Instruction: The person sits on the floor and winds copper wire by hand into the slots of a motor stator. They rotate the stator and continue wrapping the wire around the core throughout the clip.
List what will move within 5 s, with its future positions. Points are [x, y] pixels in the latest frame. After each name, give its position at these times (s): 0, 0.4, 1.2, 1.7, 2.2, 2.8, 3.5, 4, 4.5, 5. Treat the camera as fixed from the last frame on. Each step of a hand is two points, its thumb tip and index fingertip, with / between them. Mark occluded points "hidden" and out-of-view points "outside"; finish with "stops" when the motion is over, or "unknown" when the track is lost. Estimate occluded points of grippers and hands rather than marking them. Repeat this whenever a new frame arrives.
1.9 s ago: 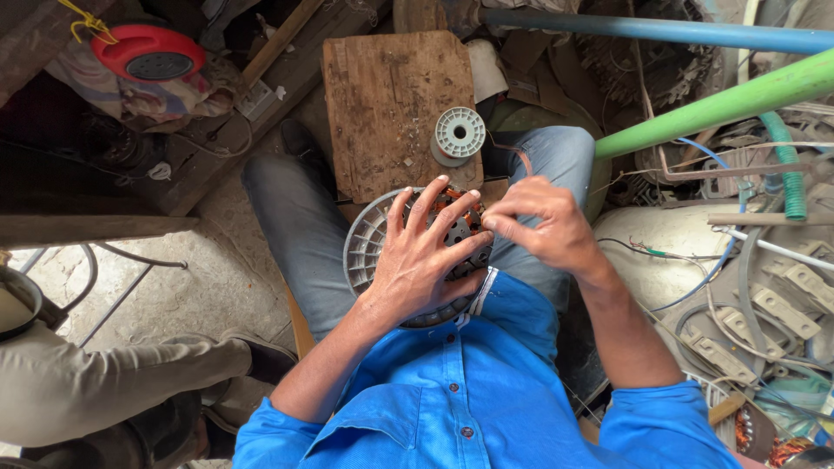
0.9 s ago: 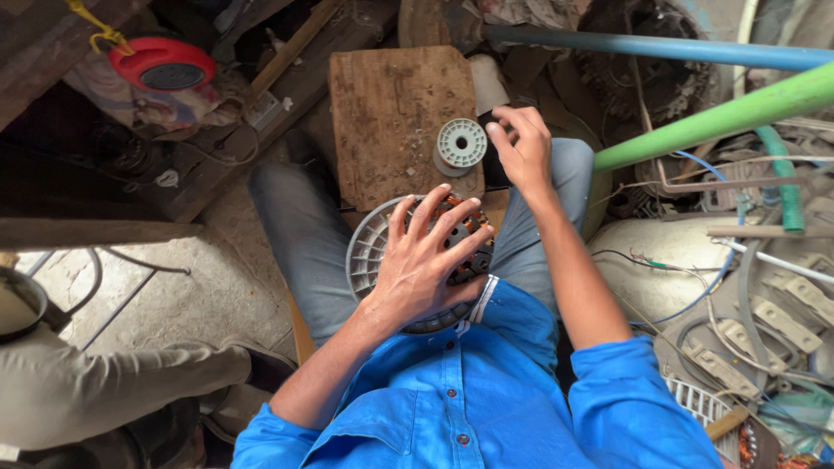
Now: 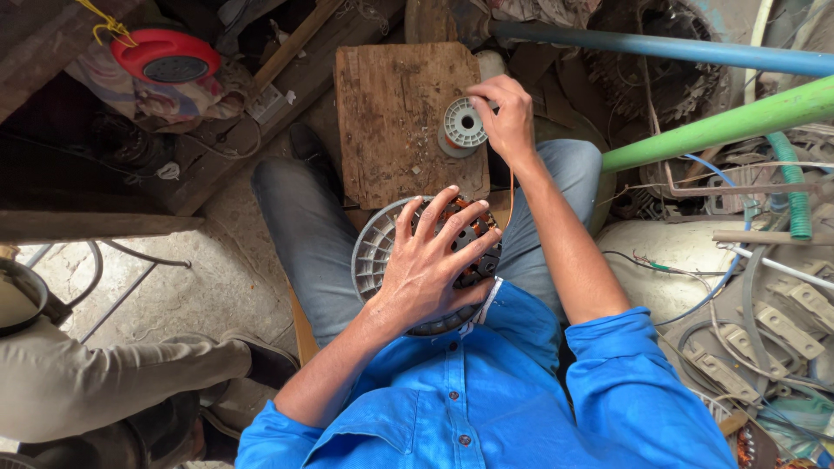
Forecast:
small plastic wire spool: [465, 125] [478, 148] stops
thin copper wire: [512, 195] [550, 224] [554, 240] [624, 180] [511, 190] [550, 202] [603, 212] [584, 223] [583, 219] [581, 254]
left hand: [489, 285]/[497, 233] [490, 286]/[497, 233] [490, 284]/[497, 231] [485, 284]/[493, 236] [478, 281]/[488, 236] [481, 283]/[489, 238] [477, 287]/[489, 241] [481, 286]/[492, 242] [482, 286]/[490, 244] [480, 285]/[489, 249]
right hand: [462, 85]/[459, 73] [499, 116]/[500, 108] [593, 115]/[598, 105] [642, 206]/[651, 187] [498, 253]/[507, 226] [576, 218]/[605, 166] [507, 244]/[506, 235] [499, 249]/[499, 239] [500, 253]/[503, 244] [479, 245]/[476, 239]

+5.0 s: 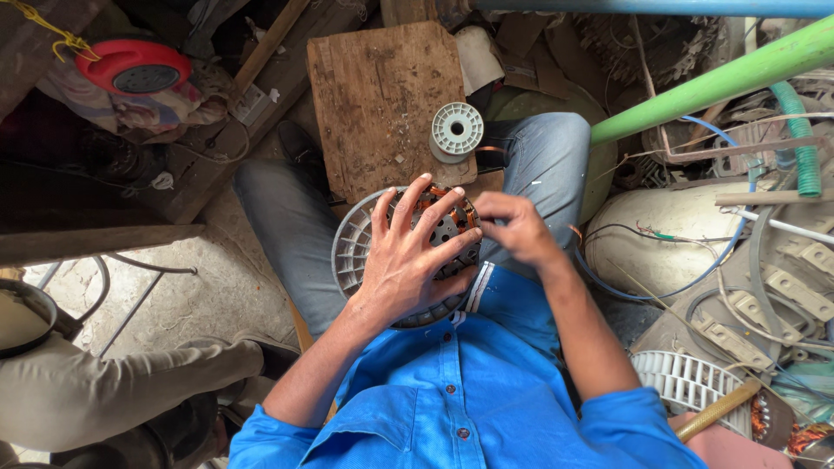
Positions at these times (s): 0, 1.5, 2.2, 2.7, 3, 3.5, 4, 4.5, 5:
thin copper wire: [573, 231] [500, 161] [495, 149] [501, 127] [511, 134] [510, 130] [499, 126] [495, 147] [505, 128]
right hand: [470, 230]/[467, 224] [502, 245]/[498, 235] [484, 230]/[480, 220] [470, 181]/[470, 178] [481, 194]/[479, 189] [496, 185]/[495, 185] [476, 196]/[476, 189] [489, 189]/[481, 197] [485, 205]/[483, 203]

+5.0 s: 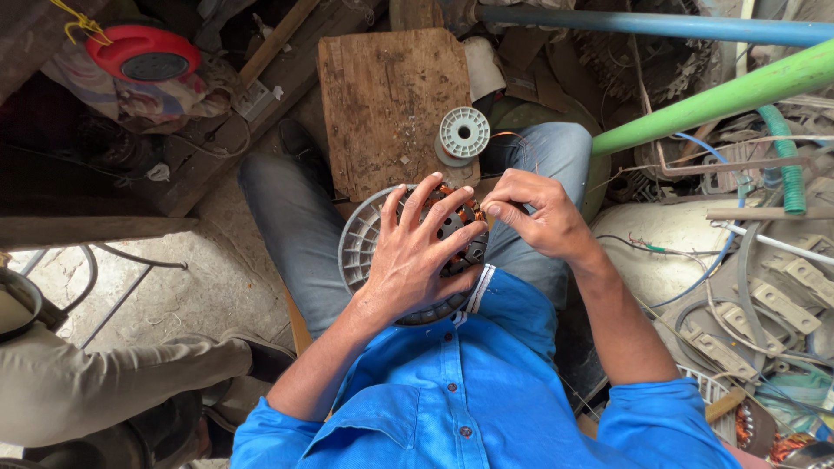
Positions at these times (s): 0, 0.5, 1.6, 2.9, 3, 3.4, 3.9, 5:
thin copper wire: [512, 134] [524, 179] [535, 201] [530, 185] [526, 191] [524, 190] [501, 227] [521, 193]
right hand: [489, 208]/[486, 206] [492, 258]/[487, 244] [573, 209]/[573, 210] [507, 250]/[506, 244] [511, 243]/[509, 238] [500, 248]/[499, 241] [509, 231]/[512, 230] [488, 265]/[487, 256]

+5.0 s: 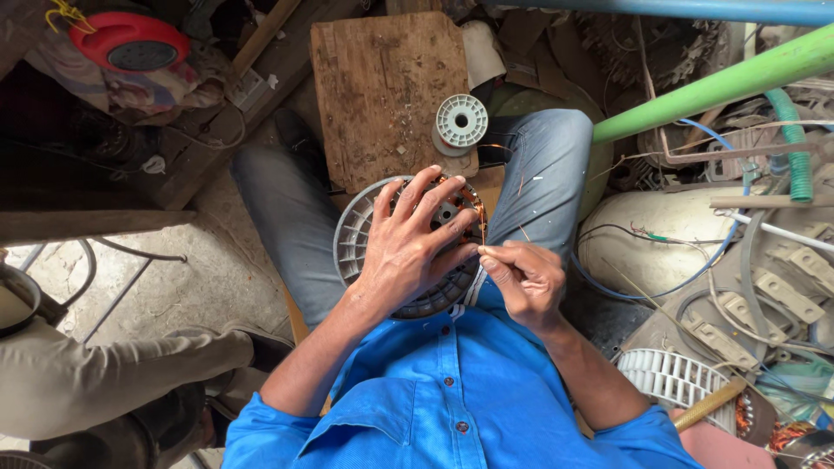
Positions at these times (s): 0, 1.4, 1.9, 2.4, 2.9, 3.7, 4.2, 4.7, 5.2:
thin copper wire: [520, 182] [503, 115] [520, 112] [538, 129] [531, 149] [527, 164] [517, 227] [506, 210] [485, 232]
left hand: [471, 249]/[471, 214] [467, 250]/[479, 230] [471, 249]/[484, 225] [470, 244]/[485, 210] [472, 246]/[461, 204] [472, 247]/[488, 220] [470, 248]/[484, 223] [471, 249]/[485, 224] [471, 248]/[483, 204]
right hand: [487, 256]/[485, 247] [473, 202]/[465, 193] [487, 192]/[485, 191] [489, 201]/[488, 199] [487, 201]/[482, 199] [500, 245]/[499, 233] [547, 228]/[552, 218] [509, 250]/[507, 225] [498, 239]/[497, 230]

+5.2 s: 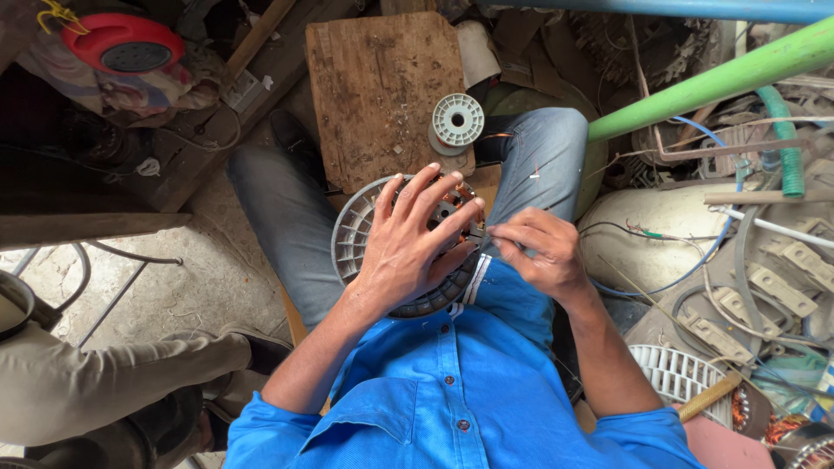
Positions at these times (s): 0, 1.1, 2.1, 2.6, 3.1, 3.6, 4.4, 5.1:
motor stator with copper windings: [438, 220] [432, 223] [424, 224] [424, 243] [426, 252] [433, 256] [421, 212] [418, 209]
thin copper wire: [482, 231] [475, 219] [454, 186] [408, 179] [404, 184] [414, 181] [492, 162] [526, 143]
left hand: [469, 247]/[480, 202] [466, 266]/[459, 201] [435, 248]/[441, 184] [367, 190]/[434, 202] [366, 203]/[445, 210] [377, 209]/[454, 222] [466, 252]/[446, 191] [456, 249]/[450, 196]
right hand: [495, 237]/[494, 228] [485, 242]/[483, 233] [461, 189]/[462, 191] [410, 176]/[411, 178] [419, 171]/[408, 176] [429, 163]/[415, 173] [503, 204]/[488, 199] [483, 233]/[477, 220]

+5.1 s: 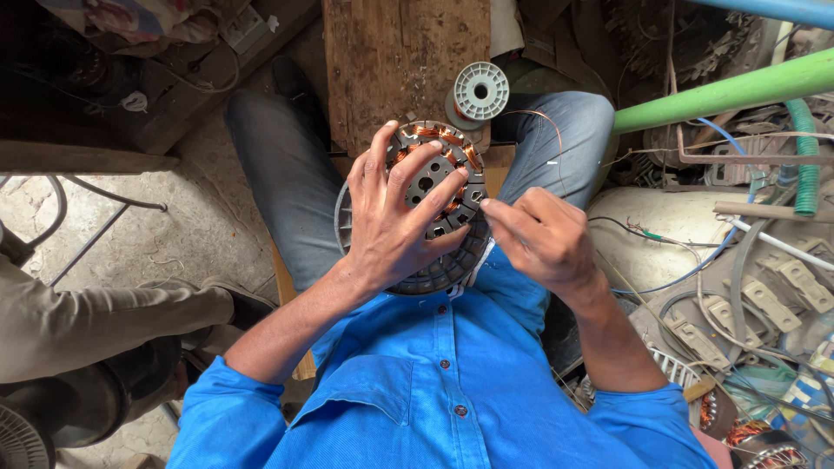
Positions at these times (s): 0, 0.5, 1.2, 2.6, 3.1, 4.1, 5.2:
motor stator with copper windings: [427, 182] [425, 181] [427, 171] [425, 173] [421, 174] [434, 200] [432, 203]
thin copper wire: [553, 125] [556, 123] [531, 136] [541, 135] [535, 145] [543, 112] [548, 106]
left hand: [461, 229]/[465, 173] [459, 223]/[463, 176] [460, 228]/[437, 164] [455, 226]/[438, 179] [451, 225]/[440, 175] [444, 256]/[471, 203] [441, 256]/[464, 208]
right hand: [492, 216]/[489, 202] [487, 208]/[481, 196] [487, 195]/[500, 176] [509, 193]/[516, 167] [495, 198]/[496, 185] [491, 189]/[472, 172] [492, 189]/[481, 173]

